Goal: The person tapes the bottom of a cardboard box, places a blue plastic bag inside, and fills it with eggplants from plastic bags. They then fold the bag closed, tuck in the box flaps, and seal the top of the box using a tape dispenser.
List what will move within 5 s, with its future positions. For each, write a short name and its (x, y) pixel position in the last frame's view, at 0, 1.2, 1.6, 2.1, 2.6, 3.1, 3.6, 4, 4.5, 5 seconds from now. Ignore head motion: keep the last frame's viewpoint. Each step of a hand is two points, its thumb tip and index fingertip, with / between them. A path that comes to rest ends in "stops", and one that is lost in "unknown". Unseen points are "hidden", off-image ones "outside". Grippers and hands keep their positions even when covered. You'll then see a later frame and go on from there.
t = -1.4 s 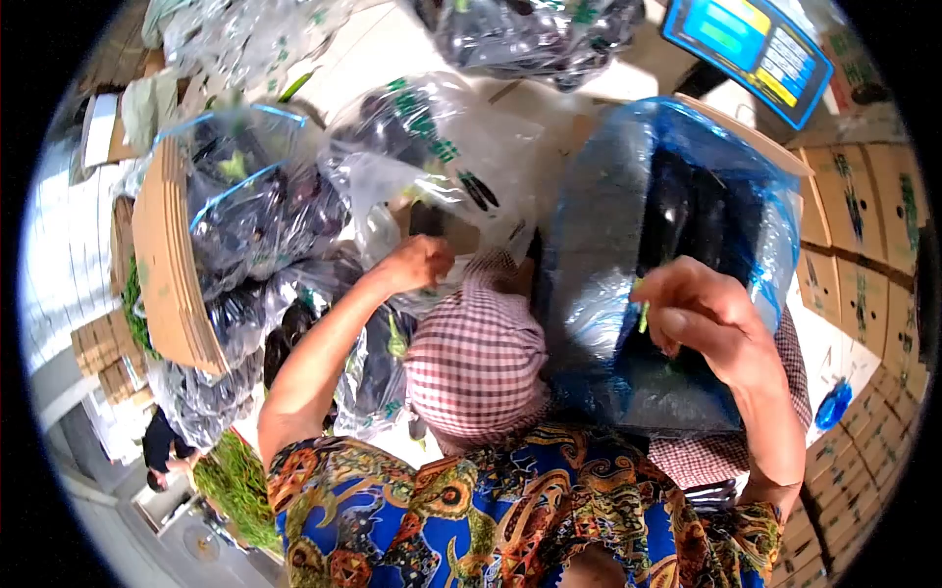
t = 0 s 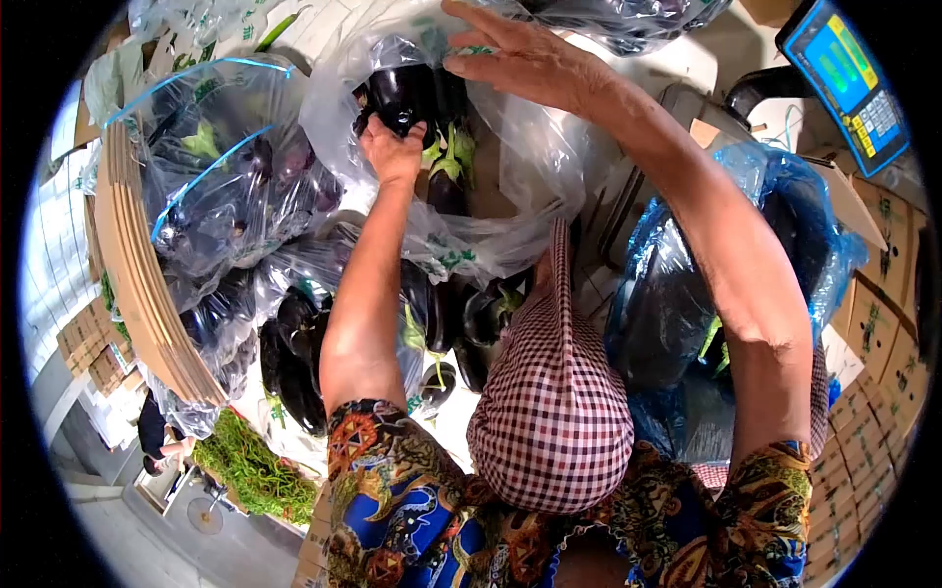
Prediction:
clear plastic bag with green print: (449, 147) (459, 196) (459, 196) (466, 209) (449, 129) stops
reddish-purple eggplant: hidden (434, 332) (434, 332) (434, 332) (459, 346) (536, 388) (830, 460) (824, 450) (445, 466) (437, 330)
dark eggplant with green stem: (763, 247) (763, 247) (763, 247) (763, 247) (763, 247) (763, 247) (763, 247) (738, 239) (754, 248) (779, 263)
left hand: (419, 128)/(380, 117) (401, 124)/(409, 120) (453, 311)/(460, 307) (436, 228)/(415, 203) (464, 313)/(450, 294) (418, 490)/(347, 448) (770, 414)/(799, 417) (749, 414)/(777, 426) (386, 446)/(339, 415) (438, 284)/(442, 265)
right hand: (444, 65)/(453, 12) (743, 340)/(745, 311) (735, 335)/(736, 308) (739, 370)/(744, 314) (780, 381)/(786, 356) (721, 358)/(735, 305) (730, 340)/(726, 301) (717, 342)/(720, 313) (738, 327)/(741, 299) (643, 316)/(638, 284)

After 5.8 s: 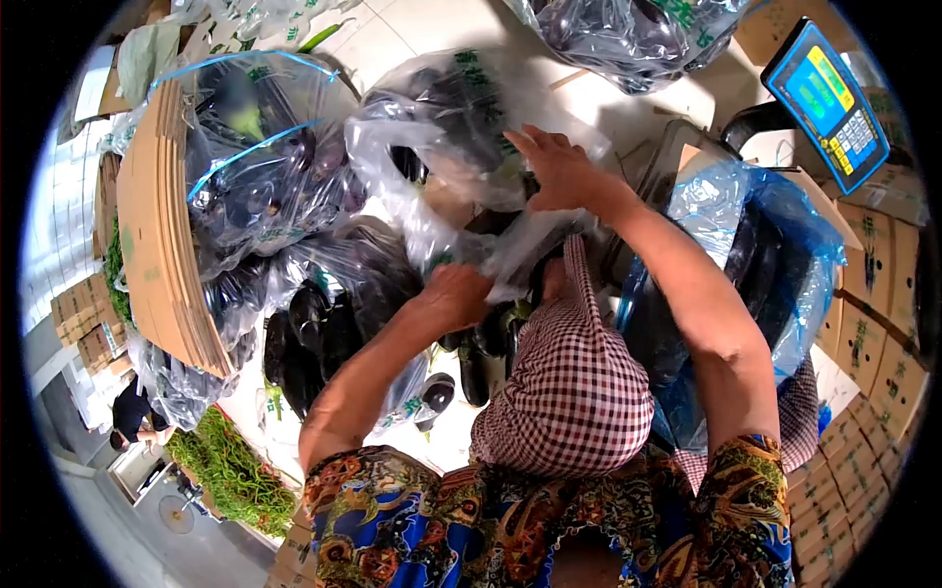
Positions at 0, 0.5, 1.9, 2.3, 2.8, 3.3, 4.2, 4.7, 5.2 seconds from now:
clear plastic bag with green print: (468, 169) (460, 187) (482, 191) (486, 190) (483, 153) stops
large dark eggplant: hidden hidden (453, 181) (450, 180) (518, 162) (773, 211) (879, 365) (882, 355) (830, 356)
left hand: (478, 303)/(480, 292) (438, 224)/(442, 203) (430, 191)/(410, 172) (422, 194)/(423, 158) (505, 256)/(450, 141) (665, 263)/(710, 141) (842, 433)/(839, 392) (860, 379)/(846, 367) (723, 308)/(748, 305)
right hand: (535, 203)/(514, 133) (513, 78)/(518, 86) (460, 113)/(459, 91) (534, 118)/(534, 102) (603, 52)/(551, 72) (897, 250)/(845, 132) (894, 359)/(900, 315) (891, 366)/(887, 312) (856, 363)/(842, 328)

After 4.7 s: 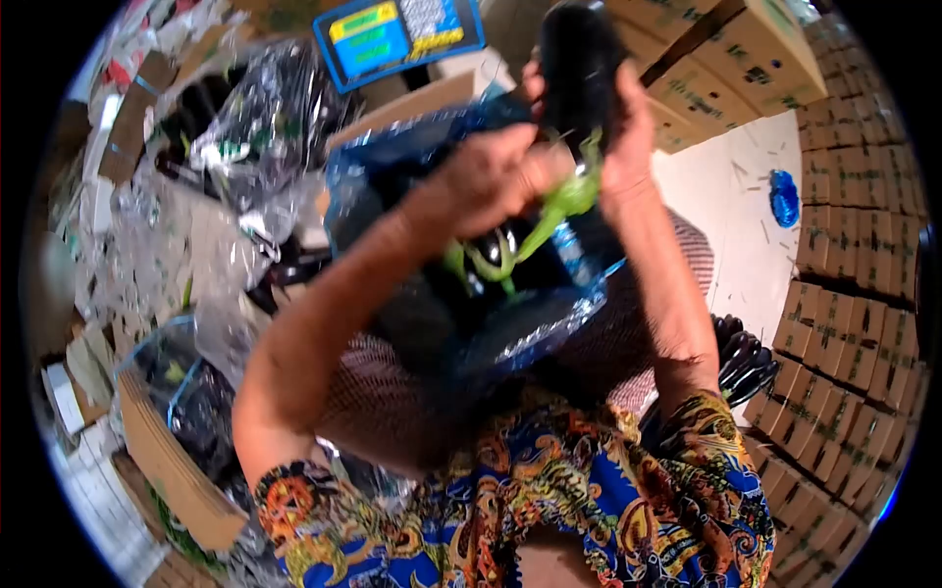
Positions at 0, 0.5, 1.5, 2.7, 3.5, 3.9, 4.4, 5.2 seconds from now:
large dark eggplant: (578, 85) (589, 158) (466, 223) (508, 205) (509, 208) (505, 212) (438, 220) (434, 230)
dark eggplant with green stem: (416, 196) (411, 200) (316, 197) (407, 202) (416, 202) (353, 166) (283, 266) (290, 233)
left hand: (531, 149)/(544, 159) (432, 258)/(445, 234) (287, 168)/(282, 151) (441, 276)/(460, 262) (471, 301)/(471, 292) (287, 130)/(307, 111) (142, 259)/(149, 216) (185, 225)/(211, 201)
right hand: (634, 66)/(554, 54) (615, 125)/(569, 128) (430, 207)/(463, 189) (499, 169)/(503, 175) (491, 177)/(496, 179) (482, 180)/(495, 182) (404, 228)/(445, 162) (471, 250)/(468, 208)

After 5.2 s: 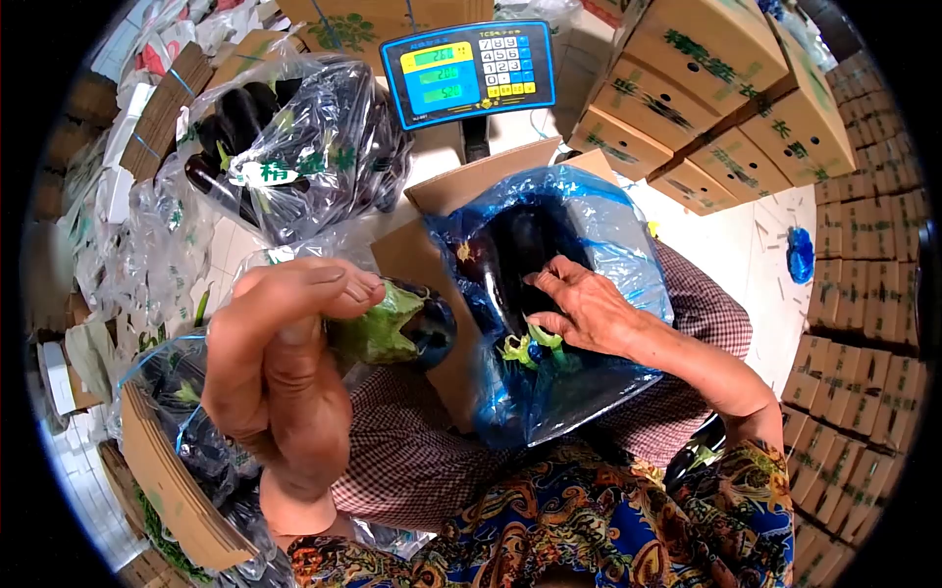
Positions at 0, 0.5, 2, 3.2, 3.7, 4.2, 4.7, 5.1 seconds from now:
blue plastic bag: (548, 301) (548, 301) (548, 301) (548, 301) (562, 317) stops
dark eggplant with green stem: (412, 323) (346, 353) (319, 549) hidden hidden hidden hidden hidden
left hand: (294, 317)/(327, 284) (194, 296)/(200, 245) (372, 566)/(354, 562) (339, 366)/(337, 356) (441, 268)/(445, 243) (528, 353)/(522, 348) (537, 360)/(530, 349) (554, 347)/(546, 345)
right hand: (538, 320)/(536, 276) (543, 330)/(530, 302) (558, 323)/(536, 313) (562, 350)/(526, 312) (539, 345)/(525, 307) (560, 336)/(557, 334) (566, 322)/(562, 318) (563, 324)/(552, 320)

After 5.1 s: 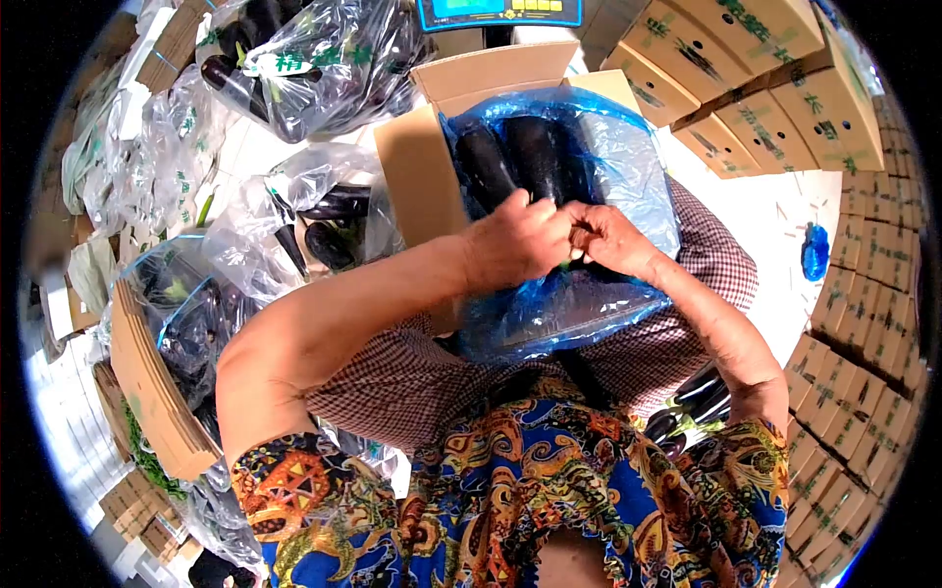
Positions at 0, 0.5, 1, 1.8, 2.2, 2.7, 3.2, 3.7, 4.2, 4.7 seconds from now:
blue plastic bag: (562, 220) (556, 228) (563, 228) (532, 230) (520, 229) (524, 228) (495, 230) (508, 223) (551, 219) (545, 236)
large dark eggplant: (490, 171) (482, 188) (494, 183) (489, 183) (486, 192) (494, 172) (486, 171) (490, 169) (512, 172) hidden
left hand: (552, 252)/(544, 248) (512, 215)/(510, 208) (493, 98)/(486, 99) (383, 197)/(376, 207) (380, 210)/(365, 195) (436, 171)/(432, 175) (379, 139)/(376, 157) (406, 179)/(404, 190) (555, 271)/(540, 264) (486, 345)/(507, 281)
right hand: (565, 233)/(554, 228) (525, 239)/(532, 264) (527, 225)/(534, 238) (527, 239)/(531, 222) (490, 244)/(510, 243) (514, 192)/(526, 224) (497, 241)/(525, 210) (516, 250)/(489, 187) (559, 148)/(558, 137) (651, 255)/(645, 212)

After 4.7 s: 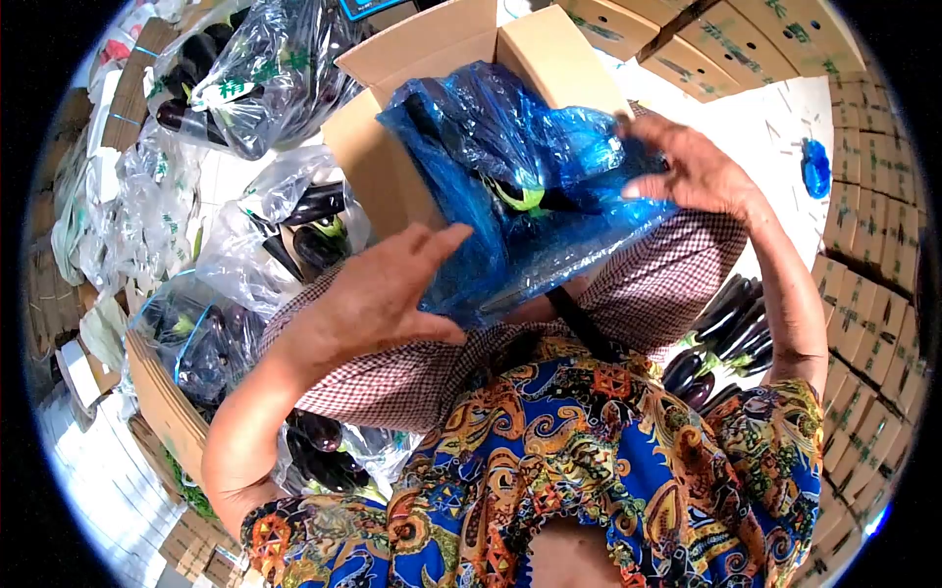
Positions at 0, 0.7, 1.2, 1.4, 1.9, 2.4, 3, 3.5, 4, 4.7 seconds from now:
cardboard box: (478, 159) (478, 159) (478, 159) (478, 159) (478, 159) (478, 159) (501, 148) (507, 159) (509, 155) (485, 154)
blue plastic bag: (515, 191) (508, 167) (483, 151) (477, 151) (482, 148) (483, 148) (500, 141) (502, 155) (499, 136) (499, 136)
left hand: (458, 318)/(468, 246) (437, 150)/(430, 124) (440, 154)/(415, 103) (442, 156)/(433, 119) (467, 154)/(474, 129) (433, 73)/(441, 58) (451, 29)/(453, 18) (462, 96)/(473, 60) (497, 156)/(483, 85) (497, 175)/(482, 95)
right hand: (628, 189)/(614, 144) (625, 234)/(629, 225) (533, 86)/(535, 46) (516, 189)/(517, 152) (447, 74)/(444, 64) (468, 109)/(467, 101) (492, 86)/(494, 68) (491, 131)/(487, 98) (553, 221)/(558, 189) (516, 191)/(528, 129)

